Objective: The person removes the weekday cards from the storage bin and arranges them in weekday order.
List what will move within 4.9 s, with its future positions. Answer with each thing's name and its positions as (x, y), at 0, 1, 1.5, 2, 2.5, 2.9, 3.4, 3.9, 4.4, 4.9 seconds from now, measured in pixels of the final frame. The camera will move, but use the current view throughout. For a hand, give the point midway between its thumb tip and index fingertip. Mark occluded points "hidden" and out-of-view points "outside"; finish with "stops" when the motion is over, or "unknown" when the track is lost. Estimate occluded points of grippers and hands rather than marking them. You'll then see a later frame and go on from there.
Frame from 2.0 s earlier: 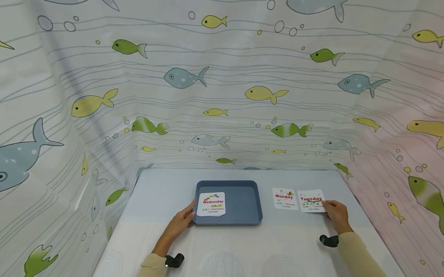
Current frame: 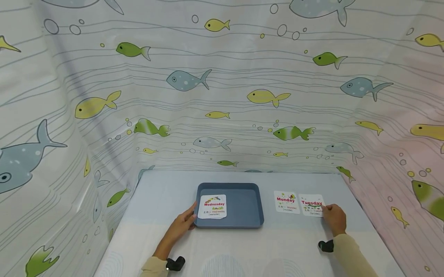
right hand: (325, 210) (324, 210) (326, 210) (326, 209) (310, 205) (298, 204) (287, 203) (276, 202) (264, 201) (253, 201)

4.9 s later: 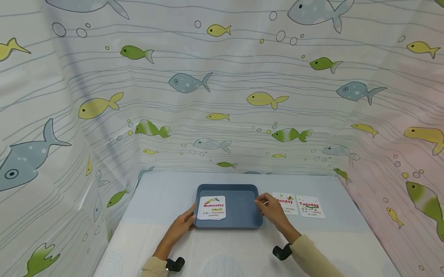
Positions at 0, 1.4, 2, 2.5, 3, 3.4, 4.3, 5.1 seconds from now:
right hand: (252, 202) (233, 209) (230, 213) (225, 211) (221, 211) (219, 212) stops

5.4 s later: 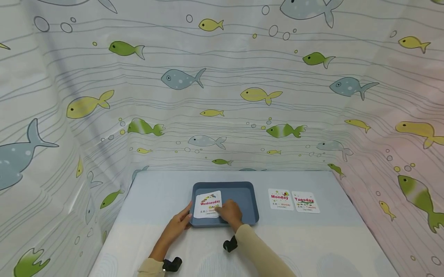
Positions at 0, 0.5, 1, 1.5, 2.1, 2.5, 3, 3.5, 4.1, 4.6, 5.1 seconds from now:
white Wednesday flashcard: (209, 204) (210, 205) (212, 206) (217, 203) (223, 201) (226, 201) (232, 200) (240, 200) (246, 200) (252, 202) (259, 201)
right hand: (215, 210) (217, 207) (218, 207) (223, 204) (229, 201) (233, 201) (239, 200) (247, 201) (253, 202) (260, 202) (267, 202)

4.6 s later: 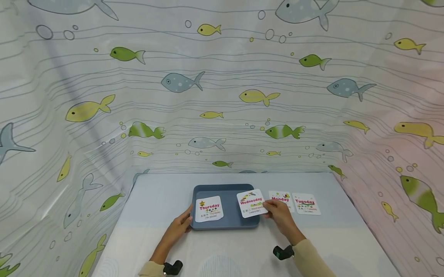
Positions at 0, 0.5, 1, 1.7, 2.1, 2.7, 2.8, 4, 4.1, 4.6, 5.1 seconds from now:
white Wednesday flashcard: (252, 203) (259, 202) (271, 200) (287, 200) (295, 200) (306, 202) (307, 202) (333, 199) (333, 199) (336, 201) (336, 202)
right hand: (260, 204) (267, 204) (280, 202) (296, 203) (304, 203) (316, 206) (318, 206) (346, 204) (347, 203) stops

